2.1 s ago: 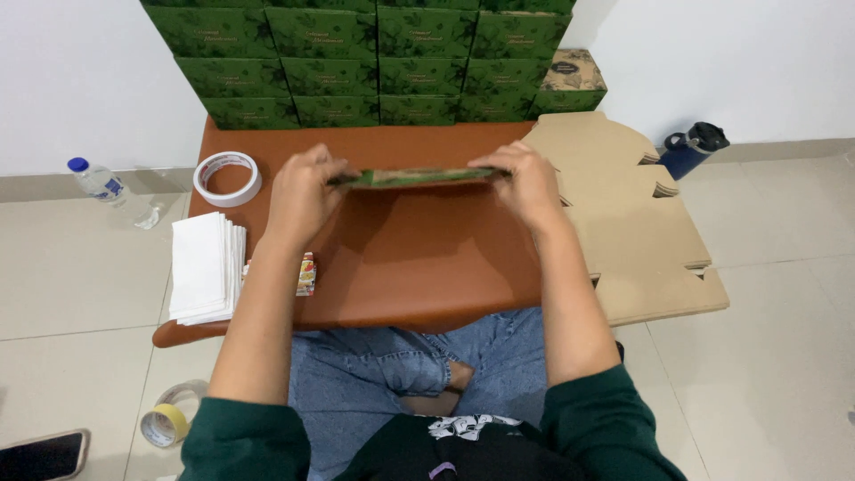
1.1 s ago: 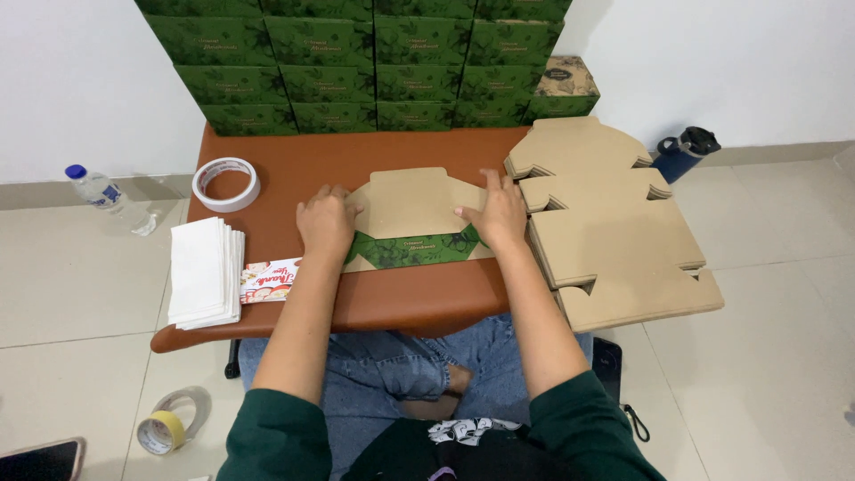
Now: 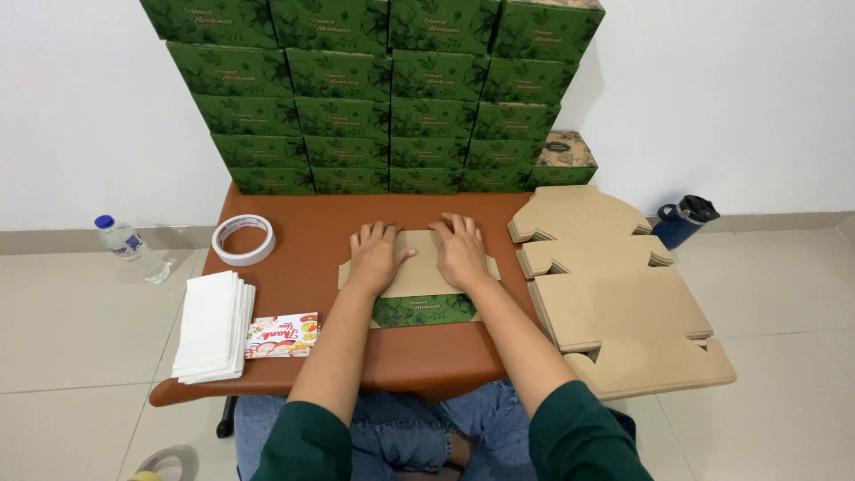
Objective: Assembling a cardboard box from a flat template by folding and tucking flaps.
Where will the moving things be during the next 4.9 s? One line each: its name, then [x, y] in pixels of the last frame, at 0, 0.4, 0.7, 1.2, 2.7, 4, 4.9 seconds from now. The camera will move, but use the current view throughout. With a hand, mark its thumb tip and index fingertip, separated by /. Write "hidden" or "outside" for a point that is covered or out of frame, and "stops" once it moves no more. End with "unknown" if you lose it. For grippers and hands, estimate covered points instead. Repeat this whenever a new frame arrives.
left hand: [412, 253]/[398, 230] [413, 241]/[400, 244] [382, 221]/[377, 201] [397, 239]/[390, 210] [406, 248]/[413, 236] [384, 282]/[377, 233] [415, 248]/[400, 217]
right hand: [448, 244]/[432, 227] [435, 253]/[429, 235] [393, 266]/[390, 243] [415, 264]/[412, 239] [423, 297]/[431, 268] [427, 233]/[440, 210] [431, 243]/[441, 211]

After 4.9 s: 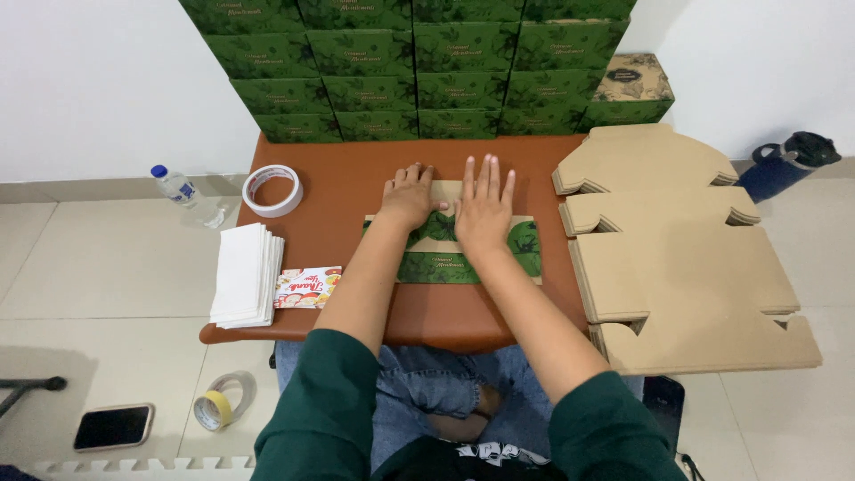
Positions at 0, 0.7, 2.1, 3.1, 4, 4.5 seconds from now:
green and brown cardboard box template: [450, 239] [450, 230] [415, 227] [407, 228] stops
left hand: [444, 201]/[429, 167] [410, 173]/[404, 161] [286, 236]/[279, 232] [485, 244]/[499, 214] [476, 257]/[504, 243] [464, 249]/[486, 235]
right hand: [459, 197]/[471, 161] [441, 300]/[451, 267] [522, 231]/[528, 215] [510, 281]/[527, 240] [513, 284]/[503, 252] [504, 292]/[492, 265]

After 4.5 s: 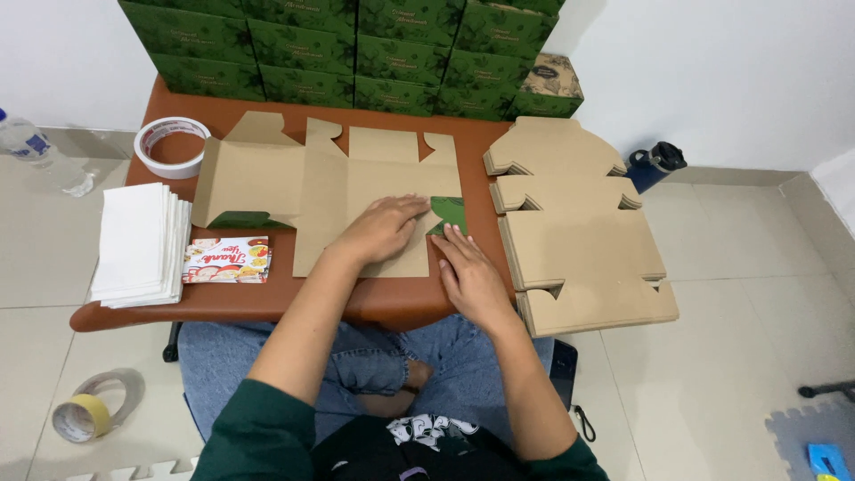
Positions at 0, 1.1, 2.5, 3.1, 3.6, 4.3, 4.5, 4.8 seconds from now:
left hand: [407, 220]/[428, 208] [370, 215]/[371, 186] [293, 299]/[306, 276] [311, 304]/[325, 279] [305, 303]/[296, 262] [343, 267]/[332, 219] [348, 258]/[329, 212] [348, 258]/[321, 219]
right hand: [446, 262]/[434, 236] [428, 263]/[426, 225] [366, 259]/[342, 242] [365, 259]/[343, 238] [364, 257]/[340, 242] [363, 257]/[343, 232] [365, 258]/[345, 233] [398, 244]/[384, 221]

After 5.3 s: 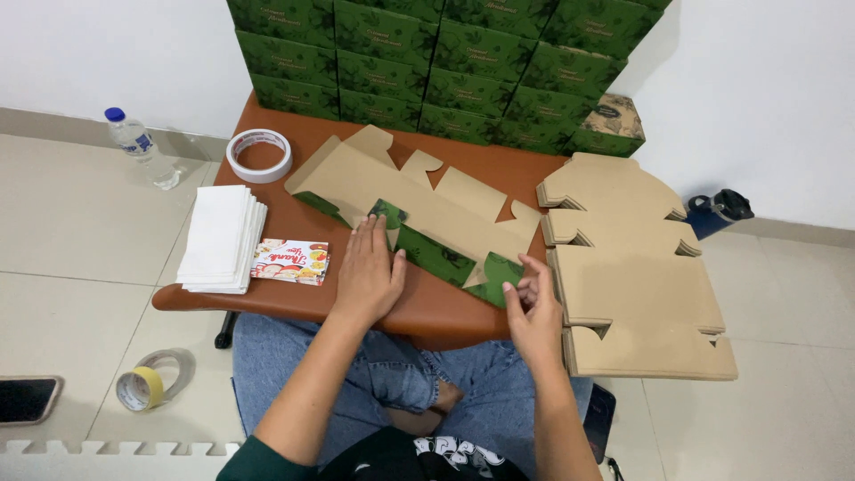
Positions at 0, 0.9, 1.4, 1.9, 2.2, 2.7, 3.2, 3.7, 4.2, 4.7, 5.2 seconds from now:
left hand: [402, 256]/[382, 220] [479, 283]/[451, 238] [476, 285]/[453, 236] [469, 299]/[449, 248] [468, 297]/[454, 247] [469, 300]/[443, 234] [467, 302]/[442, 253] [467, 300]/[443, 253] [466, 300]/[441, 253] [466, 299]/[442, 251] [433, 265]/[437, 237]
right hand: [507, 289]/[519, 256] [502, 289]/[526, 273] [500, 294]/[489, 274] [488, 305]/[476, 280] [486, 290]/[497, 270] [480, 287]/[488, 257] [472, 280]/[466, 254] [450, 232]/[441, 214] [442, 226]/[439, 194] [421, 203]/[415, 177] [483, 239]/[482, 207]

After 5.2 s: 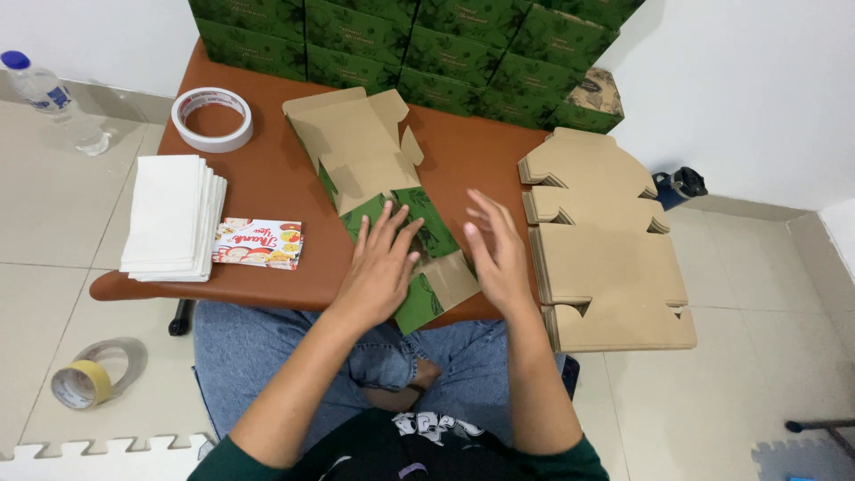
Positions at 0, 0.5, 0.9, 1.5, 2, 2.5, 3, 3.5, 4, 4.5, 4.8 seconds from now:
green and brown cardboard box template: [385, 203] [399, 206] [396, 189] [393, 189] [389, 186] [440, 223] [425, 204] [427, 208] stops
left hand: [416, 252]/[419, 222] [392, 234]/[392, 228] [423, 233]/[422, 234] [422, 235]/[423, 241] [425, 266]/[430, 256] [393, 272]/[415, 285] [439, 319]/[442, 306] [418, 305]/[416, 310] [415, 288]/[414, 292] [422, 281]/[418, 281] [422, 275]/[412, 276]
right hand: [469, 225]/[468, 191] [424, 323]/[435, 325] [461, 278]/[462, 275] [450, 268]/[447, 262] [473, 256]/[461, 250] [545, 292]/[530, 289] [473, 291]/[458, 290] [442, 271]/[434, 270] [453, 263]/[440, 274] [473, 249]/[458, 253] [467, 248]/[454, 257]

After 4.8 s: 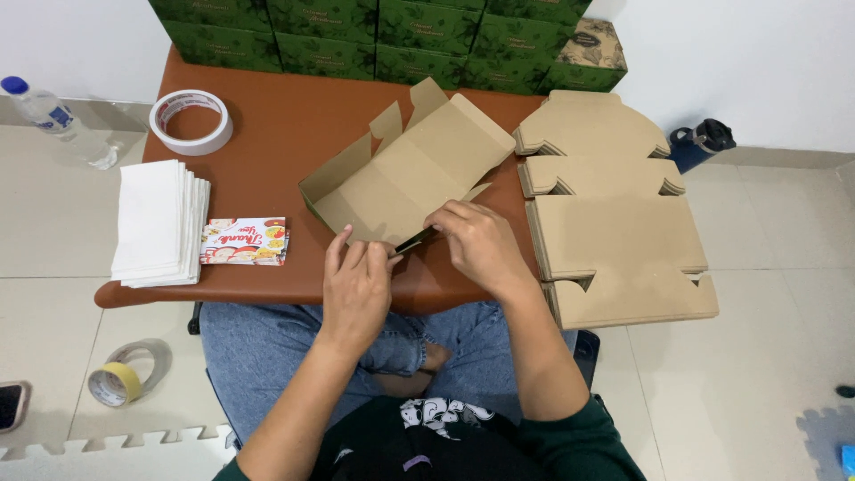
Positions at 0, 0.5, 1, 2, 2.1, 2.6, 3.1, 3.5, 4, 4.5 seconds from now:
green and brown cardboard box template: [403, 180] [403, 178] [402, 172] [393, 168] [394, 165] [396, 162] [401, 165] [404, 170] stops
left hand: [400, 252]/[389, 253] [399, 245]/[396, 231] [391, 239]/[389, 236] [398, 242]/[400, 236] [397, 243]/[401, 237] [393, 241]/[400, 238] [385, 264]/[375, 221] [409, 257]/[416, 241] [373, 231]/[381, 221] [371, 218]/[368, 220]
right hand: [444, 220]/[432, 230] [445, 227]/[426, 233] [486, 217]/[465, 210] [431, 216]/[424, 224] [431, 217]/[422, 224] [424, 227]/[417, 235] [462, 204]/[444, 202] [473, 235]/[466, 234] [420, 248]/[410, 240] [423, 249]/[410, 242]

